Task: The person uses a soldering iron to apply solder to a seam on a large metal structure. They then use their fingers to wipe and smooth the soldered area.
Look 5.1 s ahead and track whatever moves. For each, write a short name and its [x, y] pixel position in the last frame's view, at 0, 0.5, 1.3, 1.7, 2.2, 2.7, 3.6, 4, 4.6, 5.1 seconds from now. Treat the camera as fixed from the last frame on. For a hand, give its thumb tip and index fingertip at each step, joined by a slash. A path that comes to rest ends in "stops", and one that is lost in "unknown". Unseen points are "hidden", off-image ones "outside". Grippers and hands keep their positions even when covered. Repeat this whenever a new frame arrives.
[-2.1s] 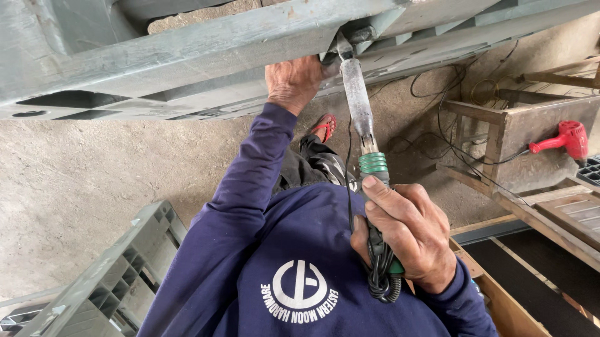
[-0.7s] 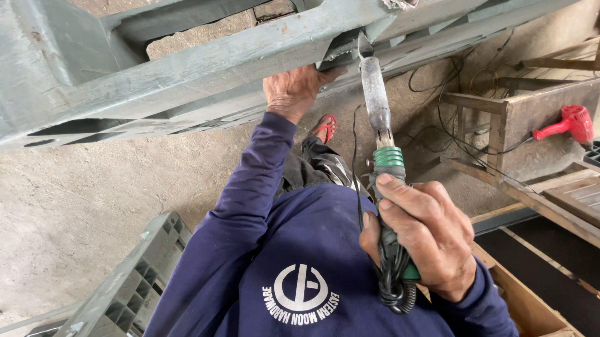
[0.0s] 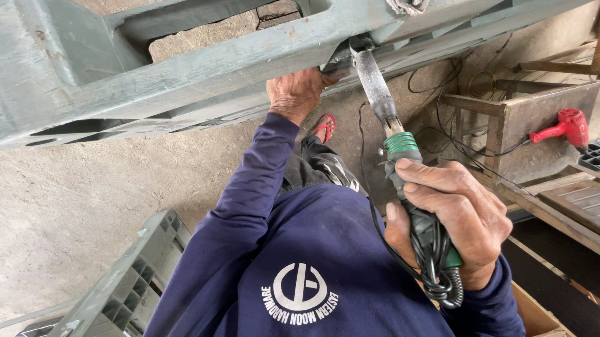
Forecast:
soldering iron with green handle: [400, 145] [396, 139] [390, 139] [395, 140] [373, 167] [386, 146] [388, 153] [389, 154] [402, 131] [404, 125]
left hand: [348, 75]/[321, 47] [347, 76]/[318, 47] [340, 75]/[319, 66] [342, 74]/[322, 73] [340, 70]/[320, 71] [349, 72]/[322, 46] [341, 67]/[318, 60] [348, 66]/[317, 55] [348, 67]/[316, 52] [350, 69]/[318, 62]
right hand: [389, 198]/[414, 190] [390, 188]/[418, 179] [385, 191]/[416, 180] [391, 195]/[423, 182] [364, 220]/[374, 210] [368, 199]/[383, 192] [375, 211]/[398, 202] [371, 208]/[387, 199] [383, 187]/[408, 179] [385, 185]/[414, 177]

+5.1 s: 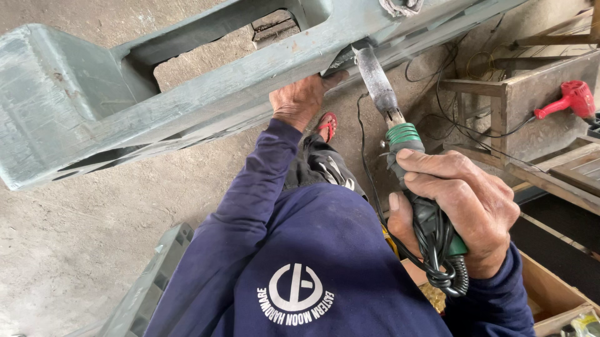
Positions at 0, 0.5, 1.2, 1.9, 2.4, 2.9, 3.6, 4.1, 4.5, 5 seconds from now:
soldering iron with green handle: [403, 136] [394, 161] [406, 148] [408, 121] [387, 144] [409, 131] [411, 153] [415, 151] [380, 168] [374, 161]
left hand: [348, 77]/[317, 74] [329, 77]/[318, 78] [348, 69]/[317, 77] [340, 74]/[318, 74] [335, 70]/[318, 73] [341, 71]/[315, 67] [348, 64]/[319, 50] [366, 147]/[357, 131] [372, 183]/[406, 169] [388, 202]/[400, 177]
right hand: [392, 194]/[418, 184] [387, 215]/[409, 203] [392, 204]/[412, 197] [400, 171]/[426, 161] [384, 199]/[398, 191] [404, 183]/[427, 173] [402, 204]/[417, 201] [415, 199]/[434, 192] [386, 209]/[395, 208] [385, 211]/[402, 190]

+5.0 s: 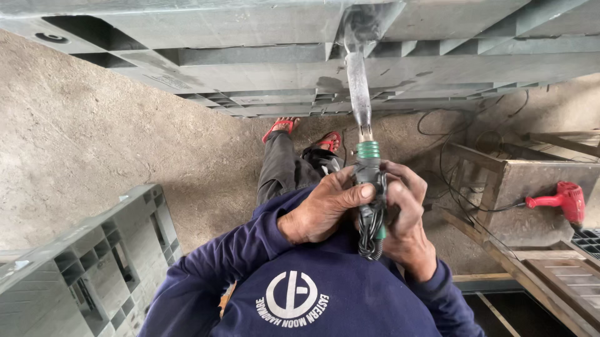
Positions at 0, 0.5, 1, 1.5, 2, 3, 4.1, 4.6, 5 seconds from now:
soldering iron with green handle: [367, 151] [365, 156] [389, 155] [390, 144] [382, 139] [375, 151] [378, 178] [400, 168] [381, 155]
left hand: [367, 189]/[384, 178] [373, 193]/[375, 172] [339, 105]/[334, 88] [372, 88]/[353, 57] [389, 94]/[378, 55] [326, 68]/[334, 66] [304, 48]/[302, 34] [319, 77]/[310, 50] [330, 72]/[314, 54]
right hand: [355, 207]/[384, 184] [374, 178]/[359, 156] [383, 165]/[375, 160] [388, 156]/[386, 140] [382, 153]/[378, 133] [382, 165]/[362, 148] [377, 193]/[366, 176] [390, 186]/[410, 157] [376, 177]/[396, 148]

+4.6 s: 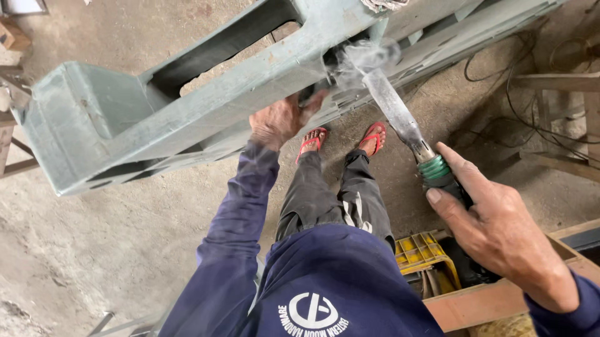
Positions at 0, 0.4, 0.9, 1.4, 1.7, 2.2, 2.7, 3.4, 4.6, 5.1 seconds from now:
soldering iron with green handle: [431, 167] [397, 172] [399, 153] [393, 137] [398, 131] [391, 140] [387, 134] [402, 134] [412, 137] [405, 143]
left hand: [320, 100]/[300, 81] [324, 93]/[304, 84] [320, 88]/[302, 90] [322, 83]/[297, 80] [327, 88]/[295, 64] [330, 89]/[305, 59] [331, 87]/[306, 76] [335, 81]/[301, 49] [340, 79]/[313, 53] [340, 73]/[316, 57]
right hand: [427, 194]/[440, 144] [399, 202]/[414, 149] [394, 177]/[421, 132] [405, 172]/[418, 133] [411, 158]/[417, 122] [399, 168]/[410, 128] [398, 163]/[414, 125] [415, 168]/[433, 126] [425, 172]/[437, 126] [408, 186]/[436, 135]

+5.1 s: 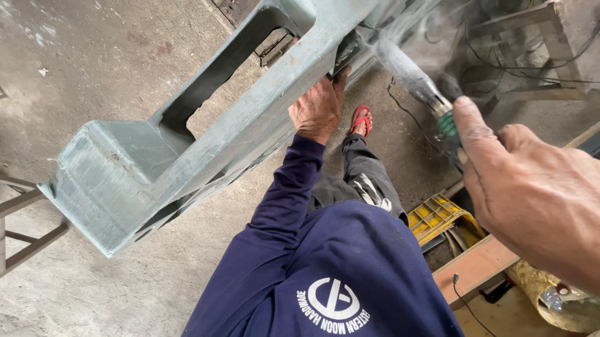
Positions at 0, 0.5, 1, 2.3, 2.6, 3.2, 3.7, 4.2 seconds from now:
soldering iron with green handle: [448, 122] [432, 111] [478, 137] [487, 98] [474, 117] [461, 102] [449, 102] [441, 97]
left hand: [349, 69]/[319, 60] [346, 68]/[320, 66] [343, 81]/[315, 68] [337, 84]/[313, 70] [341, 75]/[304, 59] [341, 72]/[317, 70] [342, 69]/[313, 68] [337, 65]/[315, 69]
right hand: [464, 163]/[477, 106] [444, 149]/[450, 92] [511, 160]/[492, 119] [529, 119]/[499, 75] [510, 140]/[487, 91] [484, 138]/[479, 77] [478, 134]/[475, 78] [458, 123]/[462, 69]

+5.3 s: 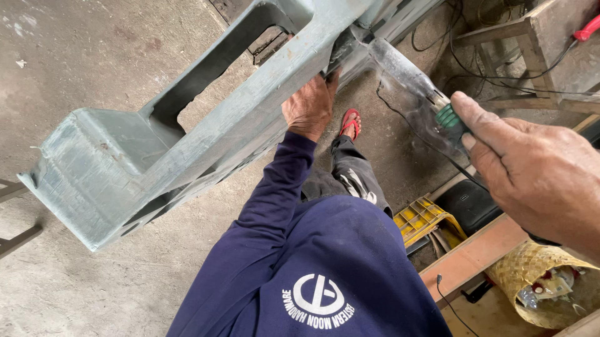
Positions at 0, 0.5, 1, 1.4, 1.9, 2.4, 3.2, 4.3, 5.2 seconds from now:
soldering iron with green handle: [448, 115] [435, 109] [426, 121] [426, 129] [430, 108] [431, 97] [430, 93] [430, 97] [418, 86]
left hand: [339, 72]/[318, 75] [342, 73]/[318, 69] [340, 73]/[318, 73] [339, 75]/[317, 68] [341, 71]/[316, 67] [336, 69]/[314, 72] [336, 68]/[314, 68] [336, 69]/[313, 64] [332, 62]/[309, 57]
right hand: [467, 144]/[463, 97] [462, 133]/[452, 92] [451, 147]/[443, 101] [450, 159]/[442, 114] [451, 135]/[448, 93] [448, 123]/[450, 82] [448, 113]/[449, 71] [447, 118]/[440, 74] [451, 96]/[432, 70]

